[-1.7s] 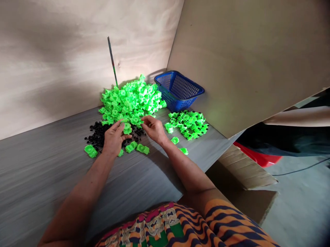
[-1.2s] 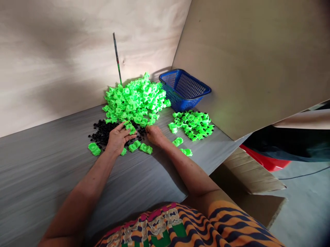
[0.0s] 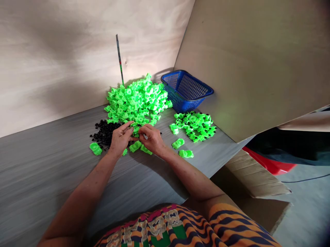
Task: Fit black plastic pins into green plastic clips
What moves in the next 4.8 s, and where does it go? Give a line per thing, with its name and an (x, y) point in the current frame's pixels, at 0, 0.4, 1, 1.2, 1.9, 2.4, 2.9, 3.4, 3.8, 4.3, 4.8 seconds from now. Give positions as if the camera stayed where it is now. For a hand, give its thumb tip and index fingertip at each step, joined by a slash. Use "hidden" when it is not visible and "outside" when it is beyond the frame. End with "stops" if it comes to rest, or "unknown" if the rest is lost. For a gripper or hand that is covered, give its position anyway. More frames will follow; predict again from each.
green plastic clip: (136, 130) (135, 127) (136, 127) (136, 126) (137, 125) (137, 125) (136, 125) (137, 125) (156, 124) hidden hidden
green plastic clip: (178, 143) (178, 143) (178, 143) (178, 143) (178, 143) (178, 143) (178, 143) (178, 143) (178, 143) (179, 144) (159, 139)
left hand: (137, 128)/(135, 122) (140, 134)/(136, 120) (140, 133)/(134, 119) (140, 132)/(134, 118) (140, 132)/(134, 116) (140, 132)/(134, 116) (140, 132)/(134, 117) (140, 132)/(133, 118) (140, 131)/(132, 117) (143, 133)/(140, 128) (149, 138)/(146, 135)
right hand: (141, 133)/(138, 136) (142, 132)/(140, 133) (142, 130)/(141, 133) (142, 130)/(142, 133) (143, 129)/(143, 134) (143, 129)/(142, 134) (143, 129)/(143, 134) (141, 129)/(142, 134) (156, 124)/(153, 126) (174, 141)/(175, 135) (154, 139)/(157, 137)

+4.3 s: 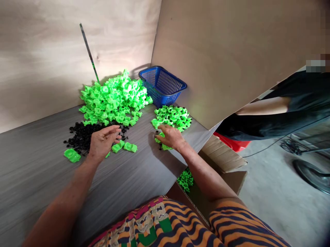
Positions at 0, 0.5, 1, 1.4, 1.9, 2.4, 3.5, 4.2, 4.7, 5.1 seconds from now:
green plastic clip: (160, 137) (141, 135) (116, 132) (113, 134) (112, 131) (112, 130) (117, 129) (117, 132) (115, 131) (114, 131)
left hand: (123, 131)/(120, 127) (129, 136)/(127, 133) (116, 127)/(119, 126) (115, 128)/(115, 124) (115, 128)/(112, 123) (117, 128)/(114, 123) (123, 133)/(118, 123) (117, 127)/(117, 124) (114, 127)/(115, 125) (114, 126)/(115, 124)
right hand: (156, 135)/(157, 129) (137, 136)/(140, 134) (112, 136)/(112, 125) (113, 132)/(109, 128) (112, 128)/(114, 130) (119, 132)/(122, 130) (124, 129)/(119, 132) (122, 129)/(122, 130) (118, 129)/(120, 130) (117, 127)/(119, 129)

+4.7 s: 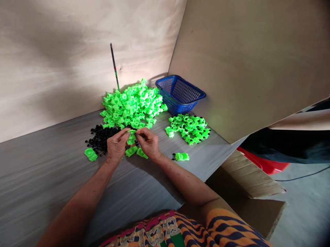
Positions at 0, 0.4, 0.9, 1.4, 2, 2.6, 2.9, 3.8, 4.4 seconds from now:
green plastic clip: (182, 156) (182, 156) (180, 158) (154, 146) hidden hidden hidden hidden hidden
left hand: (130, 132)/(130, 130) (130, 132)/(130, 130) (128, 132)/(124, 128) (128, 132)/(124, 126) (128, 132)/(126, 125) (133, 134)/(128, 125) (132, 133)/(129, 126) (135, 137)/(130, 127) (134, 136)/(129, 126)
right hand: (133, 134)/(135, 136) (132, 132)/(134, 135) (177, 158)/(172, 152) (152, 147)/(152, 143) (140, 135)/(136, 129) (133, 139)/(138, 138) (132, 140)/(135, 137) (133, 139)/(135, 138) (137, 136)/(137, 139)

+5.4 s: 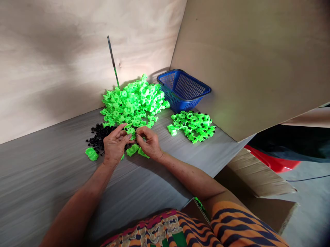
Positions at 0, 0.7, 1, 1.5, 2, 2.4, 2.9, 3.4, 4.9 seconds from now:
green plastic clip: (131, 132) (130, 131) (131, 132) (131, 132) (130, 129) (156, 120) (199, 108) hidden hidden
green plastic clip: (172, 130) (172, 130) (172, 130) (172, 130) (172, 130) (172, 130) (172, 130) (165, 129) (125, 130)
left hand: (133, 134)/(127, 124) (133, 134)/(127, 122) (134, 134)/(127, 122) (131, 131)/(128, 123) (135, 134)/(128, 122) (137, 136)/(126, 119) (137, 135)/(133, 129) (139, 136)/(137, 132) (128, 132)/(123, 121)
right hand: (136, 134)/(137, 137) (136, 135)/(136, 137) (135, 135)/(138, 138) (135, 136)/(137, 138) (131, 134)/(137, 134) (159, 124)/(160, 123) (179, 127)/(180, 124) (166, 131)/(167, 131) (141, 141)/(140, 142)

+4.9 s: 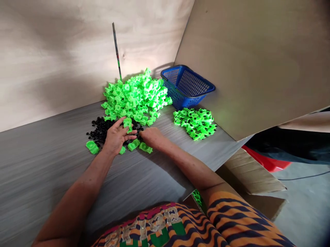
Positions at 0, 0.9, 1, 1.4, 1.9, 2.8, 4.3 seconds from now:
green plastic clip: (128, 125) (138, 128) (138, 128) (137, 131) (135, 128) (134, 130) (131, 126)
left hand: (131, 127)/(126, 116) (140, 131)/(138, 123) (140, 130)/(138, 123) (138, 127)/(136, 123) (135, 125)/(134, 121) (134, 125)/(132, 122) (130, 126)/(127, 118)
right hand: (143, 137)/(142, 137) (143, 130)/(140, 128) (142, 131)/(140, 128) (140, 130)/(138, 130) (137, 127)/(138, 129) (137, 126)/(139, 130) (145, 128)/(139, 129)

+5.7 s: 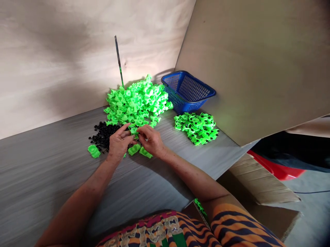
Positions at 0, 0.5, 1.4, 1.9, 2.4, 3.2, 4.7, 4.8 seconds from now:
green plastic clip: hidden hidden (153, 135) (153, 135) (153, 135) (151, 132) (125, 130) (125, 130)
green plastic clip: (134, 130) (134, 130) (127, 128) (149, 138) (185, 122) hidden hidden hidden
black plastic pin: hidden hidden (180, 170) (182, 170) (191, 162) hidden hidden hidden
left hand: (138, 135)/(131, 122) (139, 135)/(131, 122) (128, 130)/(122, 120) (152, 142)/(148, 129) (190, 126)/(186, 112) (136, 141)/(139, 135) (129, 133)/(127, 123) (128, 133)/(127, 123)
right hand: (140, 134)/(135, 135) (140, 135)/(140, 136) (176, 124)/(176, 126) (182, 169)/(180, 172) (189, 164)/(186, 165) (153, 137)/(150, 139) (129, 127)/(127, 132) (130, 127)/(127, 132)

